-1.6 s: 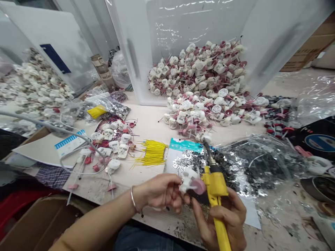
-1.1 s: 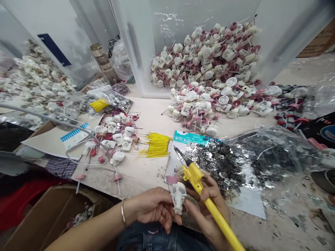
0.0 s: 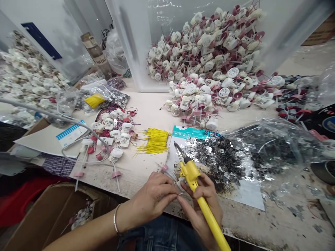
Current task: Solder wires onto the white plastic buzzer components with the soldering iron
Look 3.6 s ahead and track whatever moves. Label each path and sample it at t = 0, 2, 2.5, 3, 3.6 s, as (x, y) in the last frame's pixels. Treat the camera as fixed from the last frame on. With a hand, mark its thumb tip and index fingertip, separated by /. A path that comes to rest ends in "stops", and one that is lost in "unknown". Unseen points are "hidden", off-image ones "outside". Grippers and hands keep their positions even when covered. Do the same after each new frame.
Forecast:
yellow soldering iron: (196, 185) hidden hidden hidden (200, 192)
white buzzer with pink cap: (182, 183) (191, 179) (191, 179) (189, 181) (192, 192)
left hand: (176, 193)/(178, 198) (181, 184)/(182, 187) (182, 184)/(184, 188) (189, 197)/(186, 180) (174, 171)/(174, 176)

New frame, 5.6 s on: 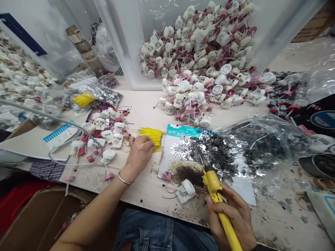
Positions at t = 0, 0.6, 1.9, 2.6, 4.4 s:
yellow soldering iron: (214, 190) (221, 193) (204, 171) (222, 191) hidden
short yellow wire: hidden (191, 154) (185, 162) (188, 165) (191, 170)
left hand: (154, 145)/(154, 148) (192, 157)/(190, 160) (183, 162)/(181, 167) (185, 164)/(183, 166) (187, 171)/(186, 174)
right hand: (205, 199)/(209, 207) (216, 199)/(218, 210) (204, 178)/(198, 176) (216, 199)/(217, 205) unknown

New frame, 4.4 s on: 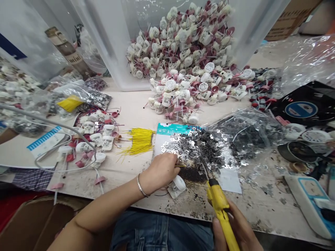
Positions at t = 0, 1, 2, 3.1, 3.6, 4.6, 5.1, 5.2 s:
yellow soldering iron: hidden (191, 175) (177, 179) (197, 212) (192, 201) (184, 184) (203, 173) (200, 172)
white buzzer with pink cap: (177, 186) (174, 177) (168, 177) (171, 180) (172, 180) (170, 187) (51, 216) hidden
short yellow wire: (181, 166) (167, 187) hidden hidden hidden hidden hidden hidden
left hand: (177, 167)/(176, 170) (168, 190)/(170, 191) (168, 183)/(170, 186) (164, 188)/(166, 191) (164, 186)/(166, 190) (171, 204)/(170, 176) (68, 211)/(66, 207) (76, 205)/(74, 195)

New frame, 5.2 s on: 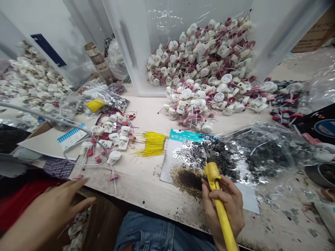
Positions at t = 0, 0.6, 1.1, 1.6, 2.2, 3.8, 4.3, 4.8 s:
yellow soldering iron: (214, 183) (207, 185) (220, 191) (198, 184) (208, 192) hidden hidden (225, 210)
white buzzer with pink cap: hidden hidden (170, 84) (183, 189) (186, 187) stops
left hand: (94, 196)/(92, 186) (195, 102)/(196, 97) (172, 85)/(174, 85) (172, 170)/(185, 195) (168, 190)/(166, 199) (180, 190)/(182, 196) (181, 190)/(182, 195) (183, 196)/(182, 187)
right hand: (204, 186)/(207, 195) (201, 196)/(202, 207) (212, 201)/(216, 214) (192, 188)/(194, 196) (200, 198)/(204, 210) unknown

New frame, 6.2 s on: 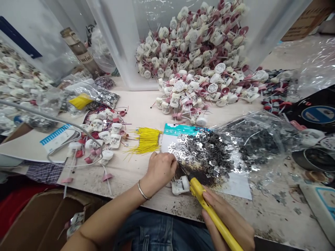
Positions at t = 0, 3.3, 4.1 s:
yellow soldering iron: (202, 197) (225, 206) (205, 184)
short yellow wire: hidden (181, 171) (190, 177)
left hand: (174, 161)/(174, 166) (179, 171)/(177, 173) (187, 178)/(184, 181)
right hand: (207, 210)/(204, 194) (218, 229)/(224, 220) (196, 188)/(197, 192)

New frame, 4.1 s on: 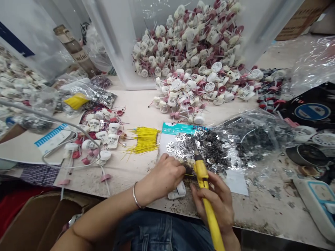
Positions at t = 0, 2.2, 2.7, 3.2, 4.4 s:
yellow soldering iron: (203, 181) hidden hidden (201, 207) (198, 161)
white buzzer with pink cap: (177, 190) (172, 177) (172, 178) (172, 178) hidden
left hand: (185, 176)/(183, 179) (164, 181)/(166, 187) (161, 180)/(161, 189) (160, 180)/(161, 189) (94, 190)/(94, 183)

